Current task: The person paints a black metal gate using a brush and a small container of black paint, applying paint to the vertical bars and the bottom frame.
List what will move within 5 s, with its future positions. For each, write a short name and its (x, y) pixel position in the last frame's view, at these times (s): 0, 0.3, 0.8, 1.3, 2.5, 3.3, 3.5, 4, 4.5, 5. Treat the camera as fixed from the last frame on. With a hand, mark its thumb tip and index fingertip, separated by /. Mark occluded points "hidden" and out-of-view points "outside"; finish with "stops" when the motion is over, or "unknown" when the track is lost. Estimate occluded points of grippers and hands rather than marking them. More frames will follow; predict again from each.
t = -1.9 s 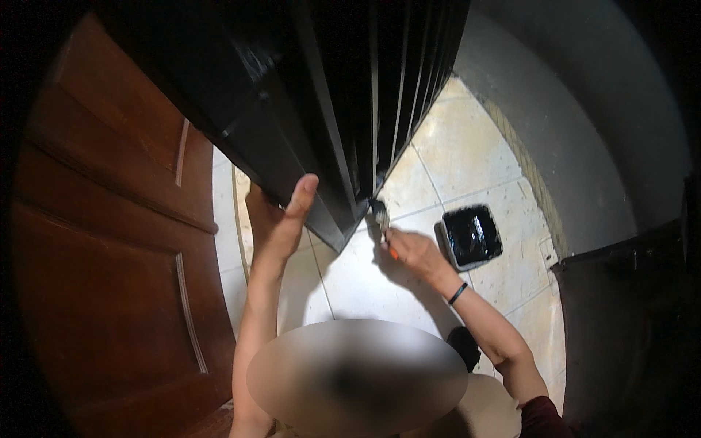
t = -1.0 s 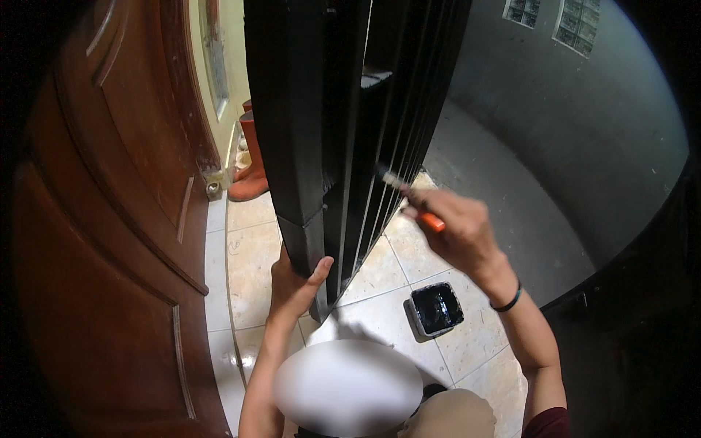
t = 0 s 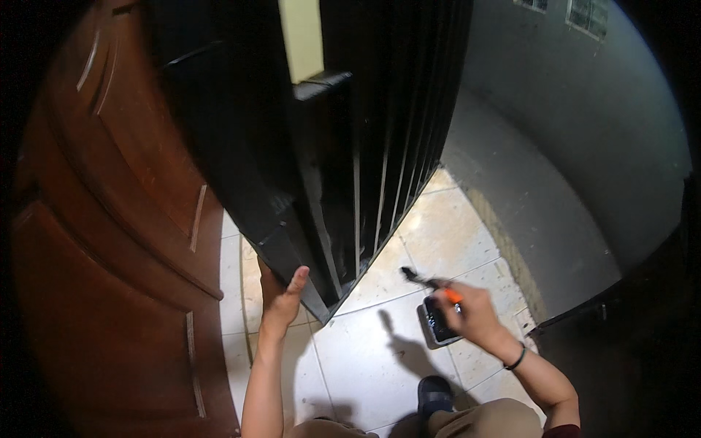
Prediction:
paintbrush with orange-tipped handle: (430, 284) (494, 294) (478, 321) (458, 328) (461, 311) (462, 317) (480, 323) (369, 295) (345, 283) (359, 292)
left hand: (307, 266)/(279, 243) (249, 259)/(245, 291) (207, 252)/(208, 277) (210, 257)/(217, 275) (227, 260)/(234, 287) (240, 264)/(245, 287) (237, 265)/(247, 291) (247, 269)/(241, 268) (263, 282)/(238, 273) (268, 286)/(250, 289)
right hand: (441, 297)/(440, 287) (506, 285)/(495, 293) (486, 318)/(484, 320) (464, 325)/(465, 326) (467, 305)/(462, 312) (463, 315)/(467, 315) (487, 319)/(483, 320) (391, 295)/(380, 297) (361, 283)/(349, 286) (367, 288)/(356, 292)

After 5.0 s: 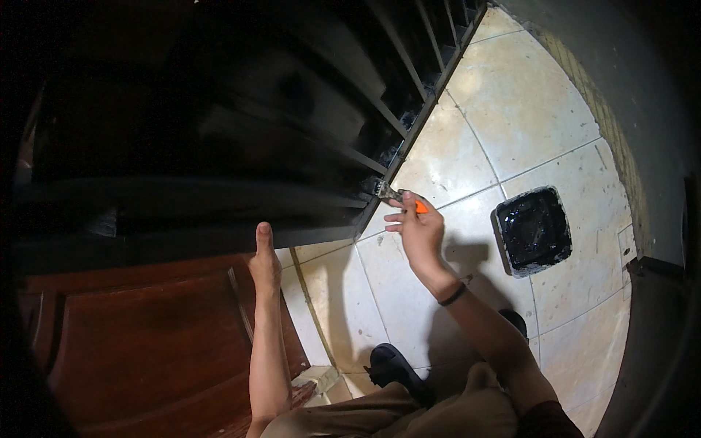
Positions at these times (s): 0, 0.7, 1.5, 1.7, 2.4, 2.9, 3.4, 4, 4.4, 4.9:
paintbrush with orange-tipped handle: (396, 196) (360, 191) (346, 177) (376, 183) (380, 186) (397, 208) (368, 187) (380, 199) (335, 180) (395, 194)
left hand: (261, 223)/(261, 222) (254, 234)/(261, 227) (252, 238)/(252, 232) (252, 233)/(257, 235) (267, 220)/(257, 212) (280, 223)/(287, 238) (288, 223)/(278, 220) (285, 217)/(283, 216) (290, 219)/(287, 212) (295, 219)/(290, 220)
right hand: (403, 190)/(394, 194) (378, 188)/(365, 188) (362, 185)/(358, 171) (389, 192)/(390, 183) (384, 191)/(387, 189) (395, 212)/(401, 210) (373, 206)/(379, 190) (381, 208)/(391, 208) (336, 205)/(346, 189) (392, 197)/(397, 196)

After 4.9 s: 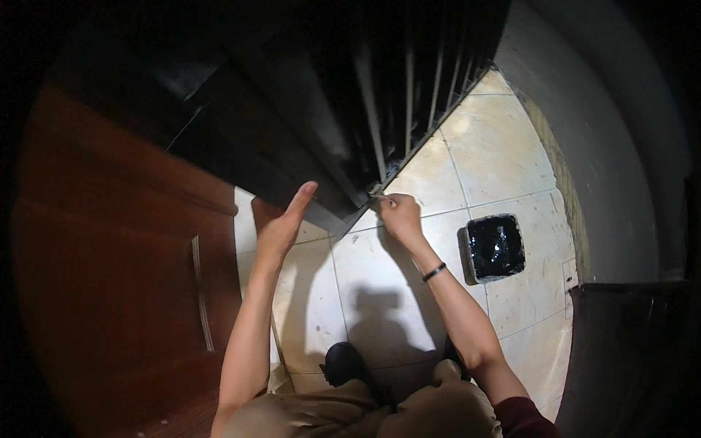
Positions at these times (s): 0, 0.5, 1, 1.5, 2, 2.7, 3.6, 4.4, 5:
paintbrush with orange-tipped handle: (382, 197) (369, 191) (364, 194) (376, 208) (378, 203) (372, 192) (379, 193) (379, 199) (378, 202)
left hand: (311, 187)/(293, 191) (284, 191)/(271, 213) (262, 203)/(250, 204) (287, 193)/(271, 205) (272, 200)/(256, 214) (255, 216)/(242, 211) (280, 198)/(265, 208) (269, 204)/(259, 218) (285, 198)/(270, 222)
right hand: (381, 198)/(382, 200) (373, 196)/(373, 199) (366, 209)/(371, 210) (378, 217)/(381, 213) (383, 203)/(382, 204) (383, 197)/(375, 206) (385, 183)/(378, 197) (383, 202)/(387, 211) (376, 202)/(377, 210)

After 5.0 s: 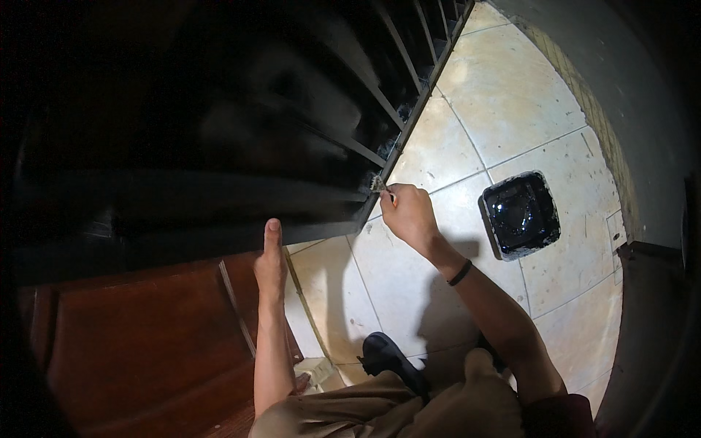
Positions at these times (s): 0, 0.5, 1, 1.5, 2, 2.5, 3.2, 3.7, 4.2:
paintbrush with orange-tipped handle: (382, 188) (373, 181) (382, 185) (378, 184) (378, 185) (343, 172) (353, 185) (279, 152) (290, 152)
left hand: (273, 217)/(279, 234) (279, 217)/(278, 224) (280, 219)/(278, 226) (276, 215)/(274, 219) (281, 220)/(275, 224) (282, 223)/(277, 232) (299, 222)/(279, 217) (300, 219)/(274, 206) (296, 213)/(269, 201)
right hand: (379, 190)/(385, 196) (373, 187)/(379, 192) (384, 187)/(390, 196) (386, 184)/(388, 190) (380, 186)/(385, 192) (355, 178)/(357, 181) (361, 200)/(368, 193) (291, 170)/(297, 169) (309, 171)/(310, 177)

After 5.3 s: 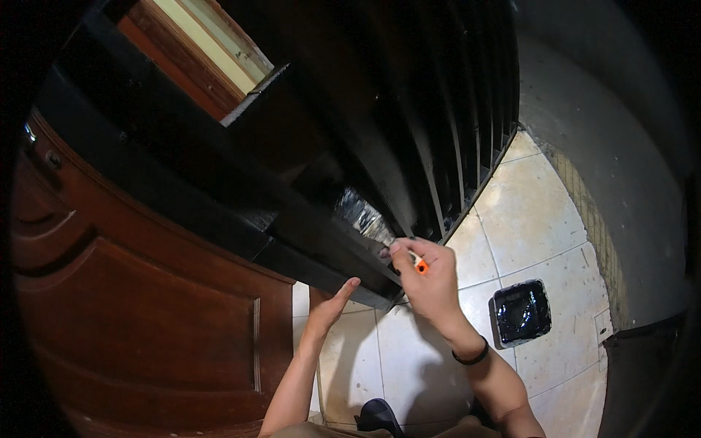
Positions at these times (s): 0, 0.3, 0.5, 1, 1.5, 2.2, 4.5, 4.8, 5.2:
paintbrush with orange-tipped handle: (387, 238) (398, 247) (393, 248) (449, 312) (557, 333) (540, 323) (558, 247) (549, 205) (514, 222)
square container of black paint: (520, 313) (520, 313) (520, 313) (520, 313) (520, 313) (520, 313) (483, 214) (499, 194) (516, 190)
left hand: (358, 279)/(336, 265) (360, 279)/(335, 266) (354, 281)/(334, 280) (343, 277)/(330, 288) (298, 248)/(283, 240) (289, 248)/(283, 271) (454, 245)/(436, 202) (460, 219)/(447, 183) (478, 220)/(464, 183)
right hand: (392, 244)/(386, 249) (403, 252)/(398, 256) (402, 258)/(396, 262) (459, 322)/(458, 319) (561, 339)/(560, 339) (547, 320)/(549, 321) (569, 264)/(574, 248) (546, 233)/(556, 215) (528, 253)/(519, 230)

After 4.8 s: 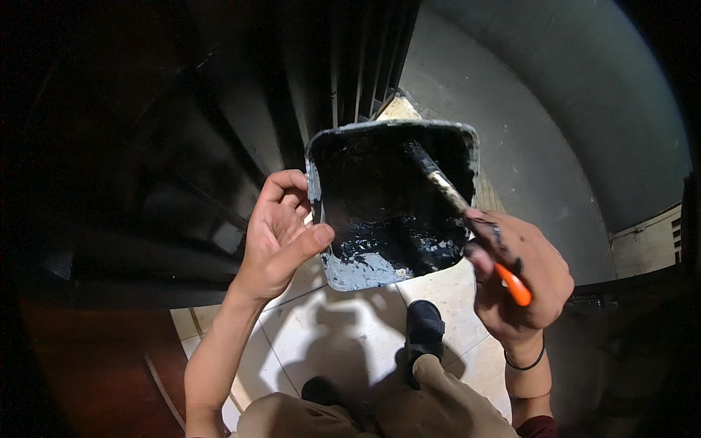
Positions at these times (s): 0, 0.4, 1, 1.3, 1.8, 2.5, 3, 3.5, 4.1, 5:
paintbrush with orange-tipped handle: (464, 212) (408, 228) (444, 243) (448, 250) (448, 235) (477, 213) (443, 220) (408, 239) (422, 231) (261, 223)
square container of black paint: (392, 203) (423, 187) (368, 181) (389, 169) (389, 143) (403, 167) (379, 221) (380, 226) (382, 211) (372, 210)
left hand: (330, 230)/(307, 175) (355, 225)/(331, 173) (312, 233)/(282, 181) (326, 236)/(288, 182) (340, 238)/(294, 174) (361, 210)/(329, 169) (360, 237)/(346, 227) (361, 249)/(349, 235) (350, 243)/(340, 235) (67, 323)/(68, 266)
right hand: (460, 248)/(476, 227) (430, 265)/(419, 243) (453, 273)/(456, 255) (463, 277)/(462, 259) (466, 265)/(470, 241) (492, 223)/(495, 211) (469, 214)/(460, 219) (414, 248)/(412, 241) (433, 229)/(429, 230) (275, 221)/(268, 224)

